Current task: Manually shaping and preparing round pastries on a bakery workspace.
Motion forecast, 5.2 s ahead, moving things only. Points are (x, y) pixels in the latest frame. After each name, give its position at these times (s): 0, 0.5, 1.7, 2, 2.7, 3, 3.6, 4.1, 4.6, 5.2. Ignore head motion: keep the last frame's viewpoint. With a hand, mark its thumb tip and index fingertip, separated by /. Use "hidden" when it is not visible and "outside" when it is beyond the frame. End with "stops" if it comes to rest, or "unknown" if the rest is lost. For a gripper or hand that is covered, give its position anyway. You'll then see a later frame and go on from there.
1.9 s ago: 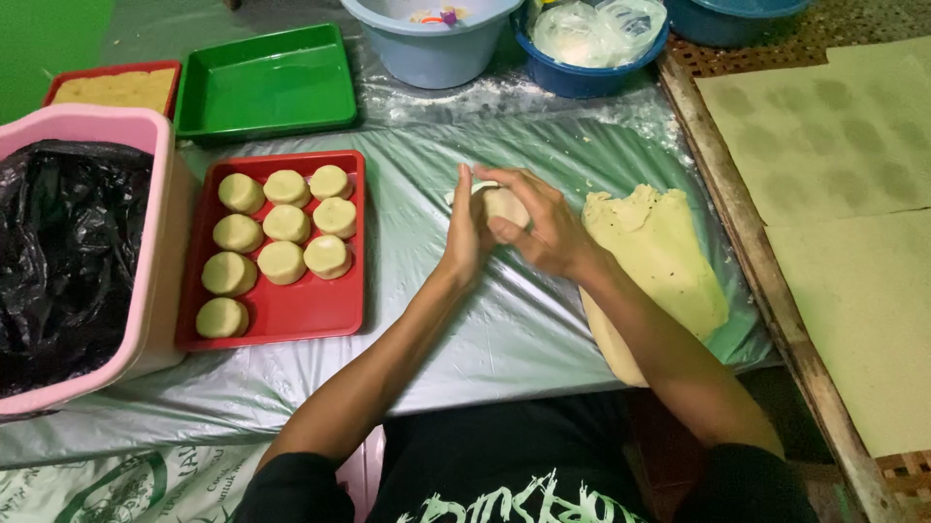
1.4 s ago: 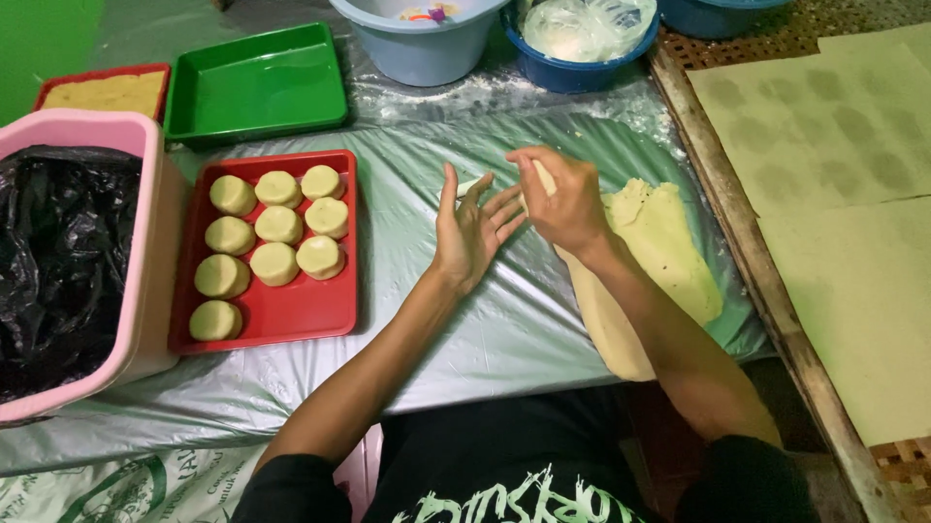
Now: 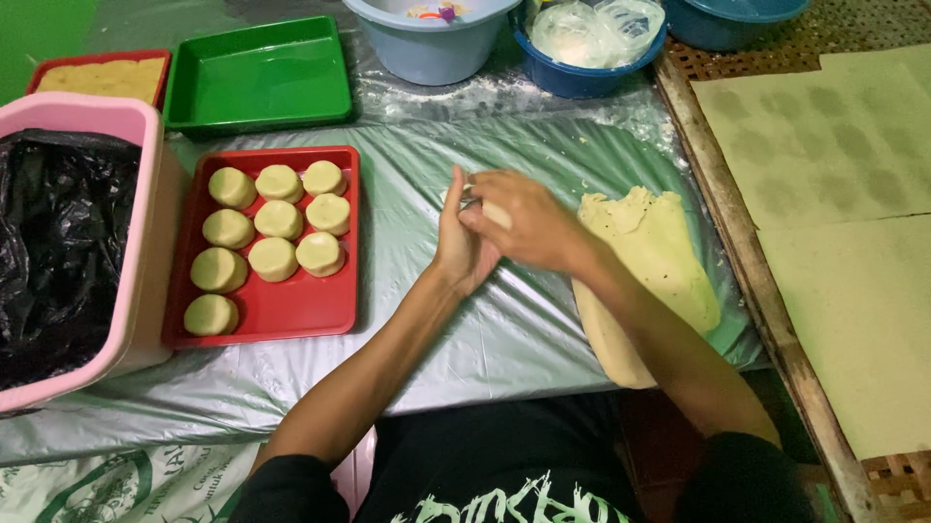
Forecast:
round dough pastry: (496, 216) hidden (506, 235) (478, 240) (521, 258) (496, 247) (490, 249) (495, 250) (498, 260) (523, 270)
left hand: (455, 161)/(510, 181) (419, 177)/(511, 165) (477, 195)/(516, 160) (404, 168)/(435, 121) (510, 232)/(506, 183) (444, 190)/(481, 136) (441, 163)/(458, 112) (467, 170)/(462, 111) (471, 181)/(464, 110) (517, 234)/(495, 160)
right hand: (471, 218)/(468, 197) (435, 279)/(417, 214) (490, 238)/(487, 178) (490, 226)/(491, 183) (554, 219)/(531, 141) (519, 233)/(499, 181) (535, 255)/(488, 187) (544, 253)/(502, 180) (560, 255)/(500, 188) (588, 231)/(551, 147)

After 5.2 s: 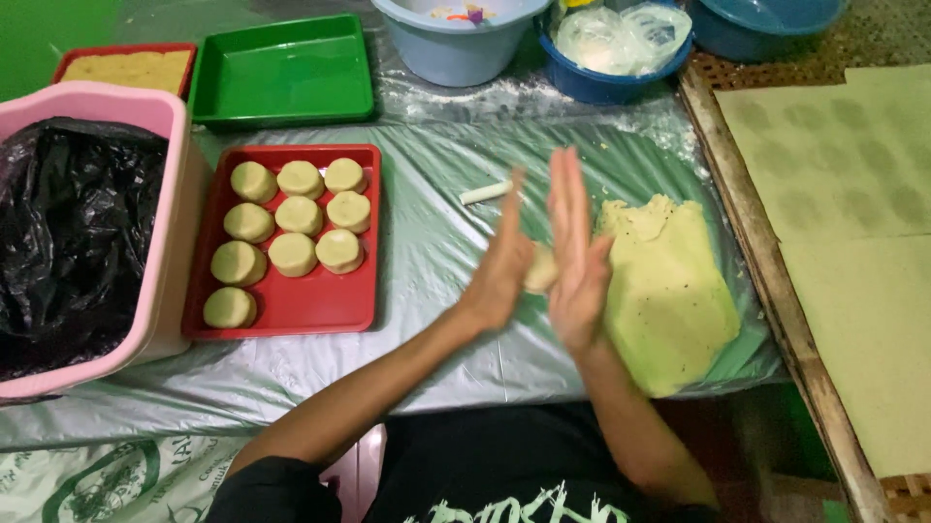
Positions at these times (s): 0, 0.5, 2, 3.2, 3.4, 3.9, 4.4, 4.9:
round dough pastry: (540, 269) (533, 265) (550, 250) (530, 224) (532, 225) (525, 231) (504, 230) (500, 232)
left hand: (534, 232)/(514, 157) (517, 251)/(516, 175) (494, 225)/(541, 160) (544, 203)/(522, 165) (540, 200)/(531, 170) (542, 239)/(501, 172) (514, 232)/(487, 173) (511, 227)/(481, 175)
right hand: (611, 231)/(572, 146) (590, 219)/(568, 131) (602, 198)/(597, 128) (536, 237)/(523, 183) (518, 257)/(536, 197) (502, 258)/(492, 191) (484, 256)/(463, 205) (475, 256)/(461, 202)

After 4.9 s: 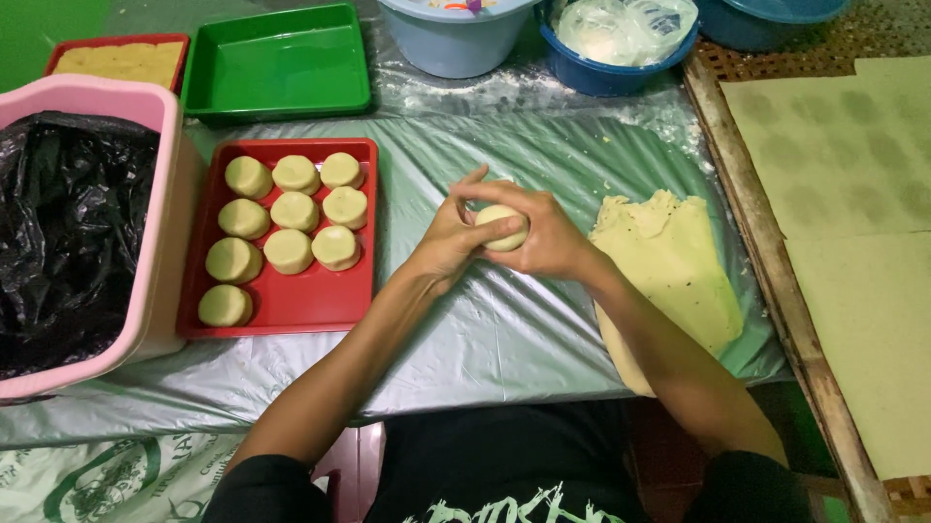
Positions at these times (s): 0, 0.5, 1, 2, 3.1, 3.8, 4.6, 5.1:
left hand: (512, 223)/(482, 171) (508, 223)/(479, 173) (515, 215)/(486, 165) (514, 209)/(514, 197) (530, 240)/(514, 221) (536, 244)/(527, 225) (543, 245)/(525, 219) (539, 238)/(521, 223)
right hand: (476, 253)/(461, 199) (478, 250)/(476, 175) (486, 247)/(475, 189) (485, 246)/(484, 200) (495, 234)/(474, 203) (490, 246)/(473, 216) (498, 230)/(481, 204) (494, 241)/(478, 209)

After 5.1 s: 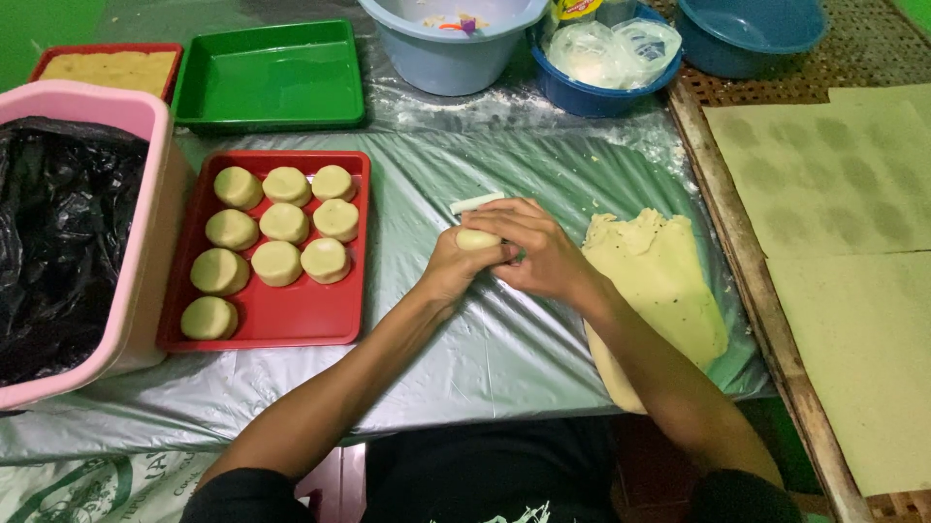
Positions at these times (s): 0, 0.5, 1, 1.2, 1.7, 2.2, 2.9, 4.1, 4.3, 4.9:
round dough pastry: (479, 240) (473, 241) (470, 242) (478, 239) (500, 229) (483, 231) (493, 232) (496, 232) (498, 236) (506, 231)
left hand: (525, 255)/(507, 238) (519, 256)/(509, 240) (514, 255)/(508, 239) (518, 255)/(507, 232) (491, 202)/(516, 222) (498, 215)/(503, 219) (506, 222)/(489, 205) (512, 234)/(485, 201) (515, 236)/(489, 193) (512, 235)/(488, 193)
right hand: (480, 256)/(464, 224) (472, 261)/(461, 230) (477, 263)/(460, 236) (480, 253)/(465, 225) (494, 238)/(483, 206) (484, 254)/(477, 201) (483, 255)/(473, 205) (488, 253)/(477, 207) (487, 261)/(479, 212) (488, 255)/(491, 208)

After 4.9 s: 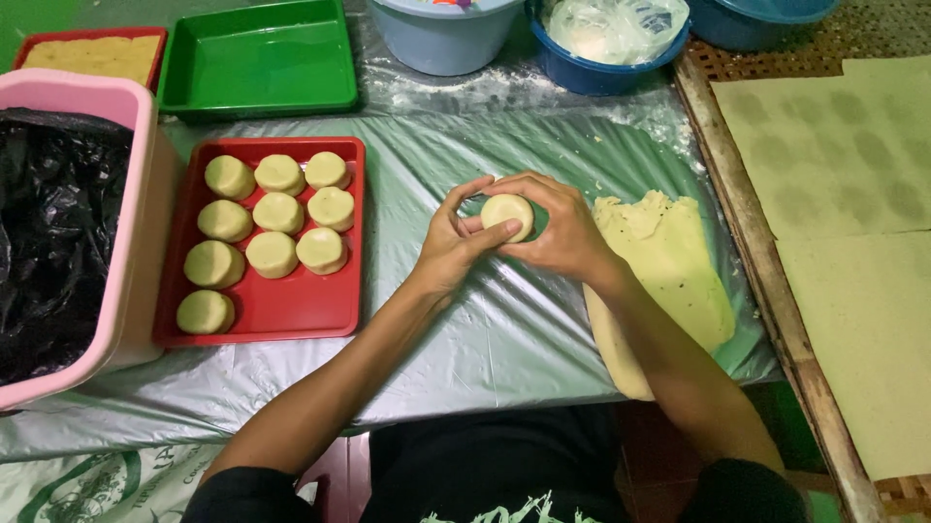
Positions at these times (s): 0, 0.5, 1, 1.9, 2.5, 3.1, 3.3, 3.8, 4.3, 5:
round dough pastry: (506, 218) (510, 236) (509, 237) (531, 176) (280, 293) (268, 306) stops
left hand: (512, 223)/(487, 179) (515, 235)/(495, 188) (510, 231)/(496, 194) (465, 195)/(506, 197) (548, 256)/(555, 246) (536, 258)/(548, 243) (535, 260)/(540, 246) (532, 243)/(544, 231) (621, 209)/(617, 190) (660, 212)/(648, 194)
right hand: (487, 244)/(490, 195) (483, 259)/(479, 222) (480, 252)/(472, 223) (526, 190)/(527, 115) (297, 315)/(255, 280) (330, 297)/(304, 276) (492, 221)/(477, 192) (631, 205)/(633, 195) (644, 190)/(658, 207) (652, 188)/(674, 216)

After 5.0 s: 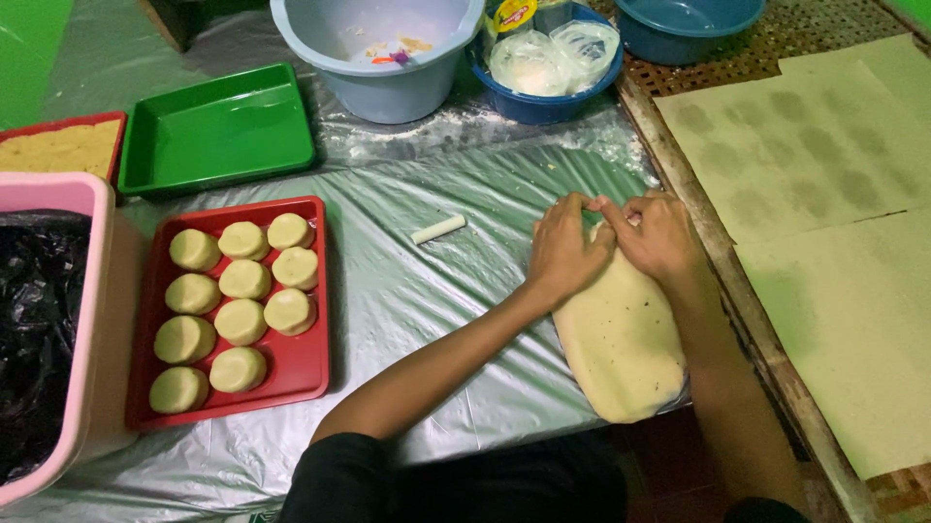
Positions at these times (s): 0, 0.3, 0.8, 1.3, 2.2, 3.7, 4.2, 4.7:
handful-sized lump of dough: hidden hidden hidden hidden (681, 173) (509, 233) (516, 236) (516, 249)
small scrap of dough: hidden hidden hidden hidden hidden (605, 209) (613, 203) (624, 173)
left hand: (608, 229)/(596, 211) (609, 233)/(595, 222) (613, 237)/(602, 229) (613, 227)/(602, 224) (605, 221)/(601, 225) (544, 223)/(534, 227) (548, 231)/(542, 218) (540, 228)/(547, 221)
right hand: (602, 204)/(629, 227) (598, 204)/(625, 229) (604, 200)/(624, 231) (635, 182)/(639, 227) (701, 106)/(668, 166) (608, 226)/(602, 216) (614, 220)/(607, 207) (620, 181)/(612, 164)

